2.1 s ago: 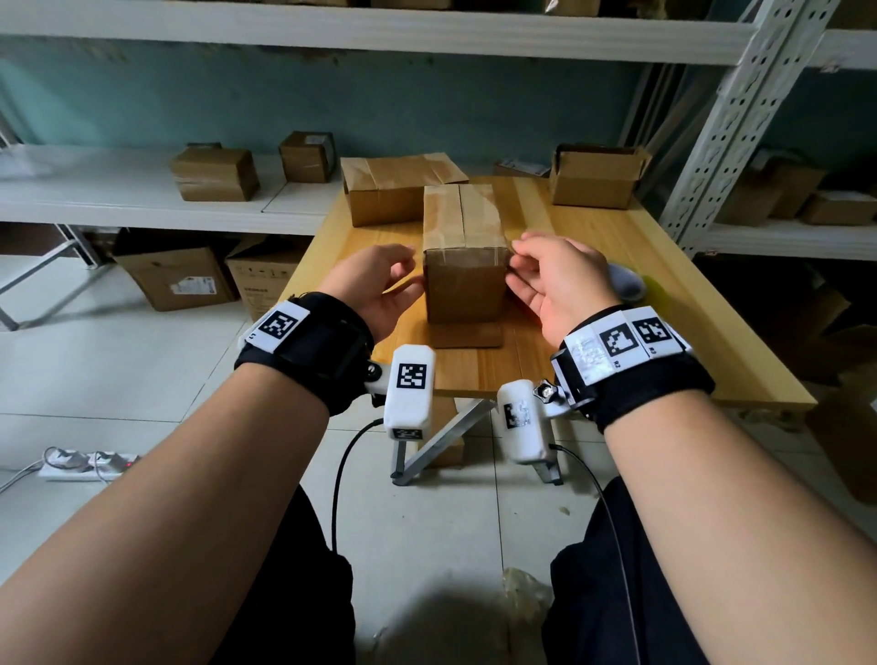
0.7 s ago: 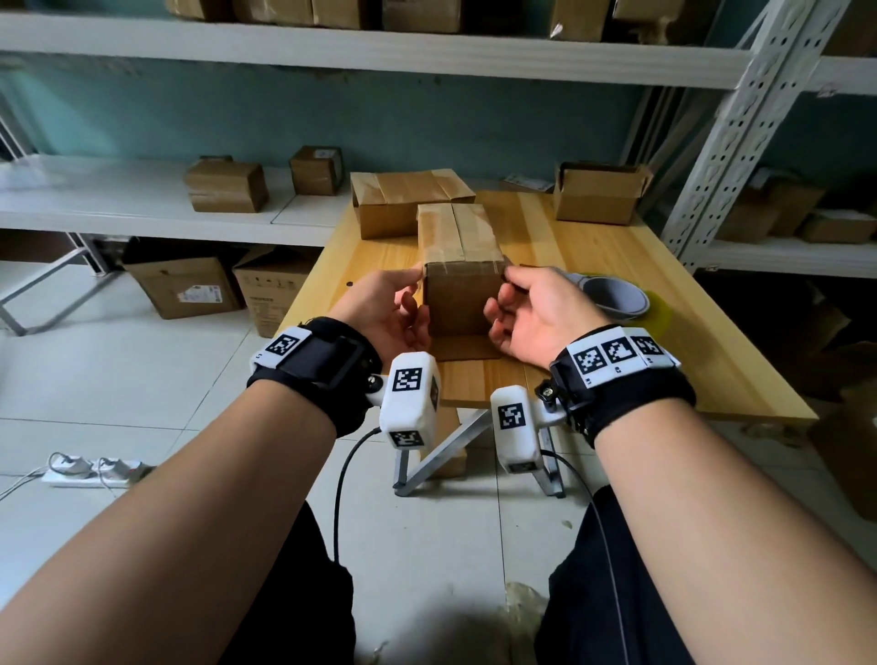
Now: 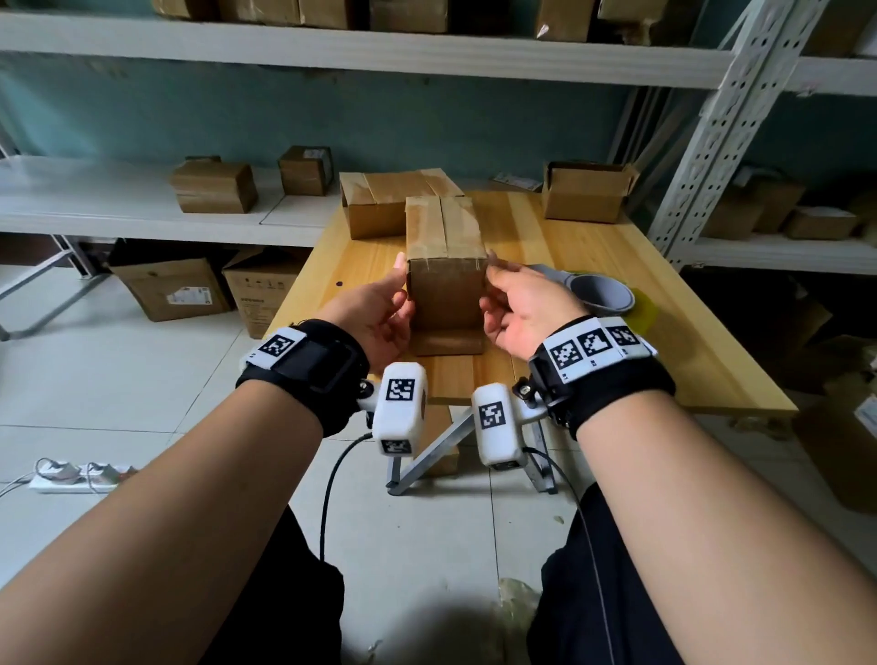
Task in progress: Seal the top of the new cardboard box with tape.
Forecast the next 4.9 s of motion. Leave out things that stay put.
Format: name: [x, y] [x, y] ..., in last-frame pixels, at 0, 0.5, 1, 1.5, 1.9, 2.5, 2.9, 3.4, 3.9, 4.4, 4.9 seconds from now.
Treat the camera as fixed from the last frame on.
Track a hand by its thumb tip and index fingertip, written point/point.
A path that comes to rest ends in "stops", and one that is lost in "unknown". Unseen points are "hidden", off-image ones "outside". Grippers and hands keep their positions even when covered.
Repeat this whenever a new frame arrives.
left hand: [412, 262]/[412, 288] [391, 245]/[395, 262] [401, 245]/[405, 276] [403, 249]/[409, 283] [406, 253]/[412, 280] [406, 260]/[399, 269] [409, 264]/[401, 272] [408, 268]/[398, 272] [413, 268]/[396, 272] [410, 270]/[403, 284] [406, 266]/[404, 285]
right hand: [480, 265]/[479, 262] [492, 248]/[489, 261] [485, 246]/[481, 268] [478, 251]/[478, 285] [477, 254]/[477, 288] [472, 265]/[471, 279] [470, 271]/[474, 279] [469, 273]/[467, 283] [467, 278]/[471, 284] [469, 284]/[475, 292] [468, 277]/[475, 293]

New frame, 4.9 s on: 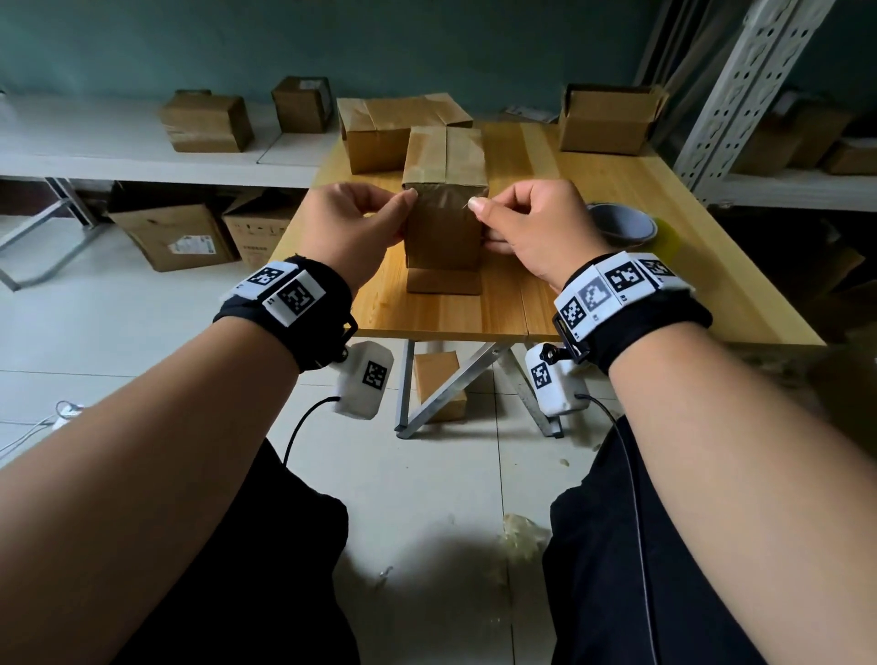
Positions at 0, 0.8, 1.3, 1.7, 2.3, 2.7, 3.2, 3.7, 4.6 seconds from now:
taped brown cardboard box: [444, 202] [444, 206] [447, 209] [430, 218] [432, 203] [429, 209] [438, 226] [431, 203] [435, 199]
left hand: [410, 190]/[408, 212] [459, 192]/[411, 169] [430, 208]/[405, 175] [453, 244]/[366, 127] [434, 193]/[357, 138] [424, 153]/[389, 171] [403, 158]/[361, 153] [431, 175]/[356, 136] [384, 129]/[388, 165]
right hand: [476, 203]/[484, 222] [464, 187]/[468, 169] [459, 204]/[471, 178] [475, 235]/[473, 190] [480, 176]/[506, 129] [504, 145]/[505, 142] [513, 174]/[501, 186] [434, 177]/[486, 152] [487, 142]/[506, 127]

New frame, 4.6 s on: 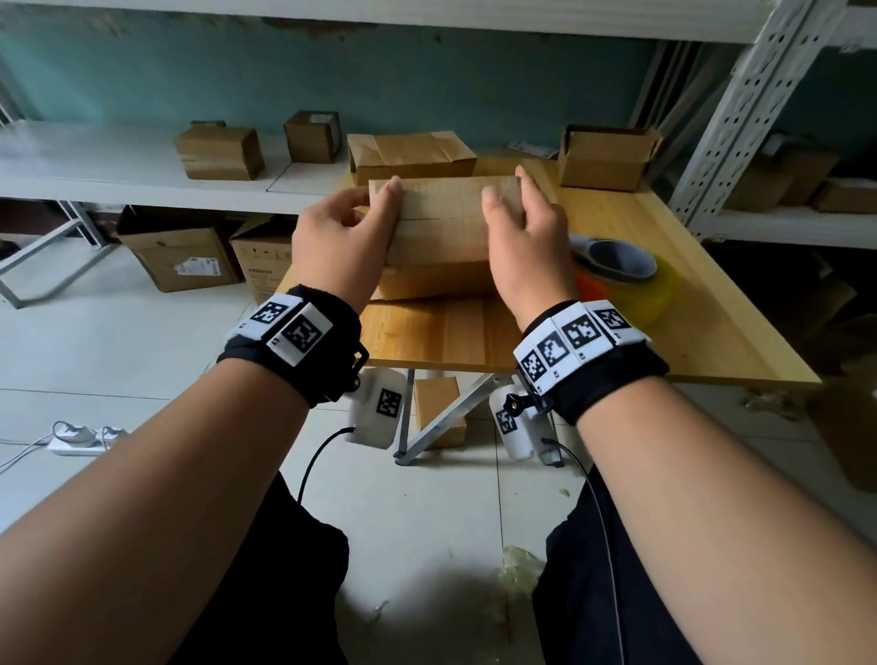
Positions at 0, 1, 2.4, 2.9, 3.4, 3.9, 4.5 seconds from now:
taped brown cardboard box: [441, 236] [445, 256] [451, 257] [452, 259] [451, 261] [454, 258] [452, 239]
left hand: [395, 171]/[397, 203] [433, 223]/[384, 183] [393, 202]/[398, 200] [383, 203]/[413, 208] [381, 202]/[412, 213] [418, 187]/[401, 194] [413, 204]/[397, 178]
right hand: [492, 184]/[509, 169] [451, 206]/[513, 176] [491, 210]/[484, 227] [517, 187]/[501, 245] [512, 195]/[487, 224] [518, 195]/[516, 204] [495, 198]/[511, 177]

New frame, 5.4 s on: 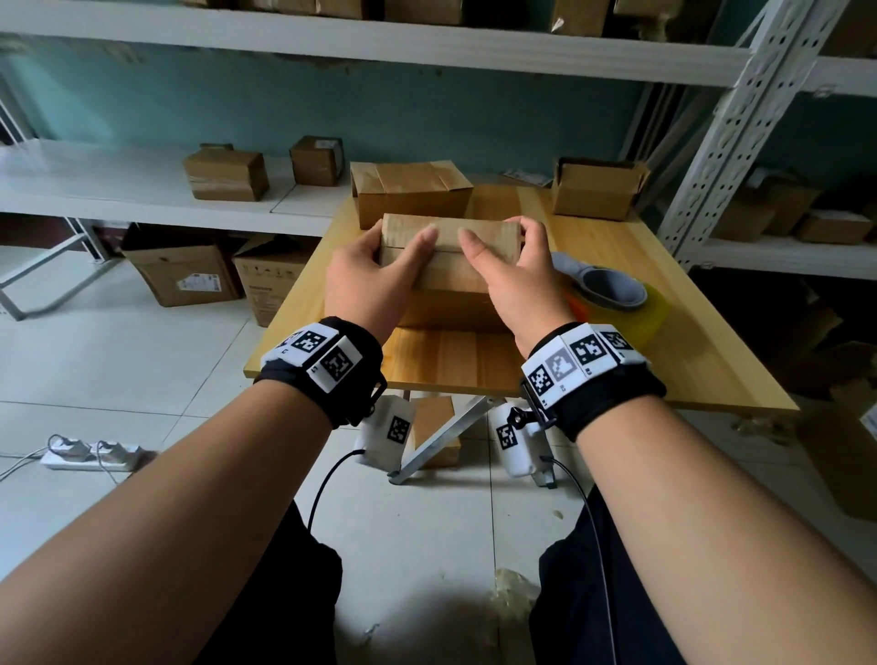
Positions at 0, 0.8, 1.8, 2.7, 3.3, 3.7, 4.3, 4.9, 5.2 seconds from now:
taped brown cardboard box: [449, 270] [452, 277] [448, 299] [451, 281] [450, 282] [449, 280] [457, 285] [457, 287] [454, 280]
left hand: [424, 218]/[414, 228] [399, 221]/[413, 232] [358, 192]/[419, 256] [395, 207]/[399, 240] [405, 228]/[405, 237] [402, 223]/[388, 223] [432, 233]/[399, 239] [431, 234]/[430, 242] [403, 231]/[401, 228]
right hand: [470, 224]/[501, 218] [514, 221]/[499, 247] [488, 204]/[490, 256] [506, 226]/[485, 221] [470, 241]/[522, 229] [484, 224]/[507, 229] [475, 230]/[484, 261] [472, 230]/[490, 267] [500, 221]/[512, 236]

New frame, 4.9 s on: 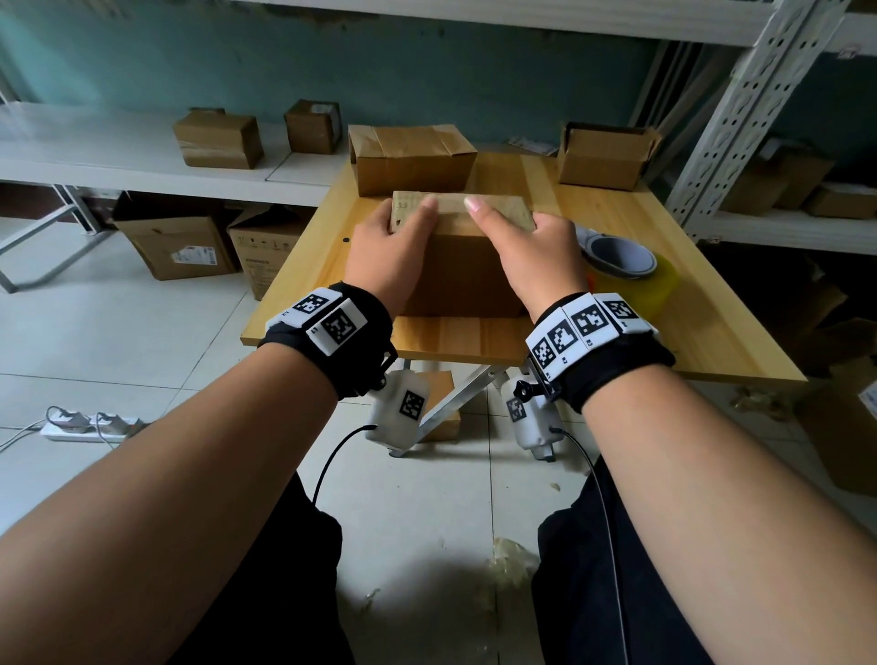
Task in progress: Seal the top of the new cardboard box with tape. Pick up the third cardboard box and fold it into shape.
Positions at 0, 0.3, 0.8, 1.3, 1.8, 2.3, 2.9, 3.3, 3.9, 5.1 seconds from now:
taped brown cardboard box: [460, 252] [458, 245] [459, 234] [456, 196] [457, 160] [479, 154] [452, 223] [455, 223] [457, 226] [616, 154]
left hand: [434, 195]/[433, 204] [404, 192]/[403, 190] [399, 188]/[409, 187] [378, 208]/[393, 184] [399, 213]/[392, 206] [411, 207]/[401, 205] [379, 264]/[391, 246] [289, 152]/[325, 205] [322, 155]/[383, 206] [588, 131]/[583, 136]
right hand: [477, 191]/[495, 232] [507, 181]/[519, 200] [516, 200]/[534, 216] [510, 191]/[534, 153] [515, 206]/[541, 173] [543, 144]/[521, 206] [558, 173]/[541, 221] [612, 129]/[575, 180] [578, 148]/[551, 192] [682, 154]/[683, 140]

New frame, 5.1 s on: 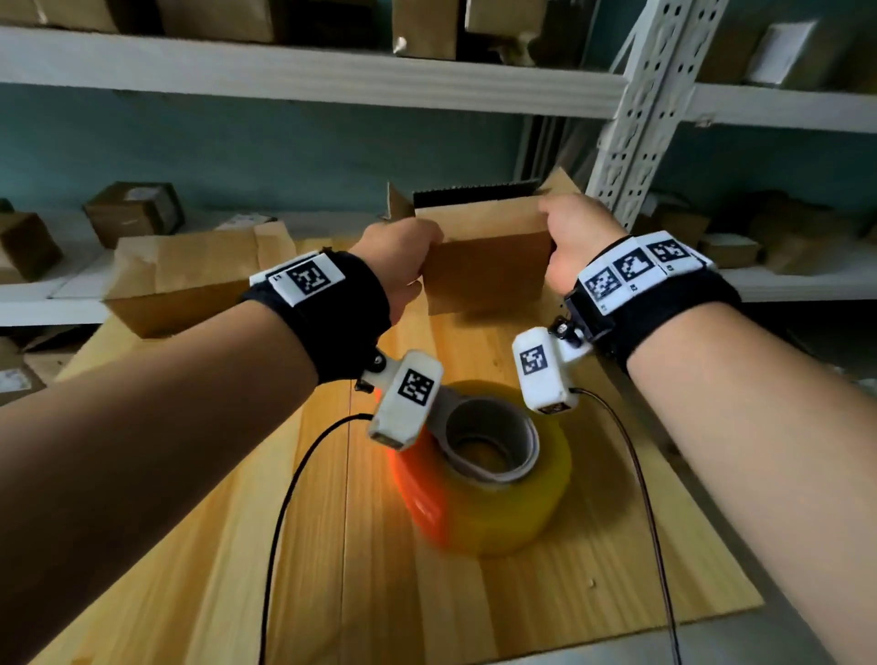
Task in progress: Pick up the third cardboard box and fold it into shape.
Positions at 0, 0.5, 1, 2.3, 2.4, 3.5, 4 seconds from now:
untaped open-ended cardboard box: [199, 278] [199, 278] [199, 278] [199, 278] [199, 278] [131, 352] [135, 402]
left hand: [436, 238]/[433, 242] [459, 259]/[418, 252] [272, 296]/[291, 312] [75, 308]/[91, 290] [92, 300]/[107, 292] [58, 402]/[69, 402] [89, 438]/[106, 427]
right hand: [557, 255]/[557, 232] [541, 234]/[545, 242] [358, 263]/[366, 269] [284, 213]/[306, 235] [275, 227]/[298, 244] [199, 277]/[236, 284] [224, 403]/[246, 399]

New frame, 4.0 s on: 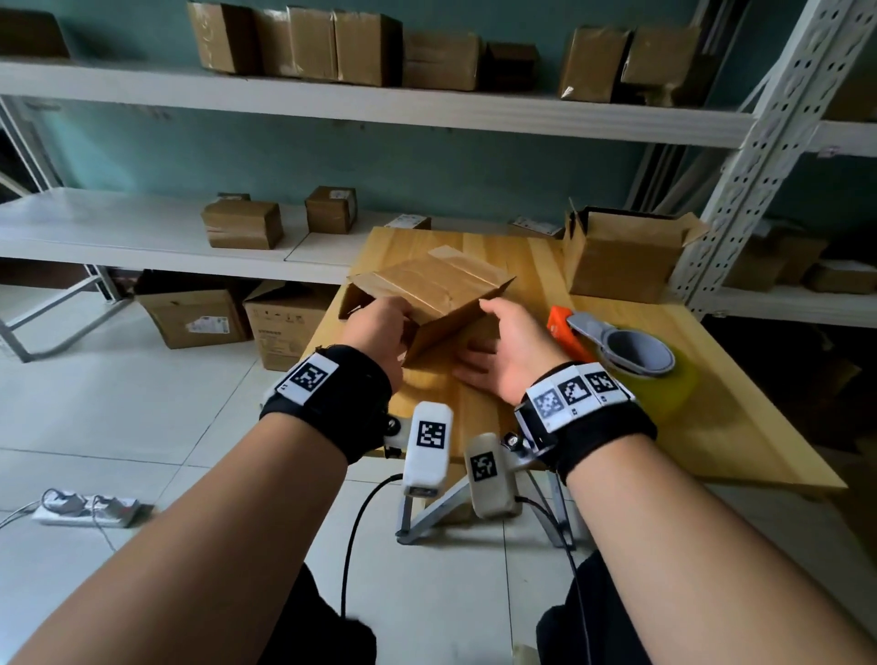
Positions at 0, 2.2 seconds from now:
untaped open-ended cardboard box: [428, 298] [489, 317]
left hand: [411, 310]/[419, 306] [426, 303]/[433, 319]

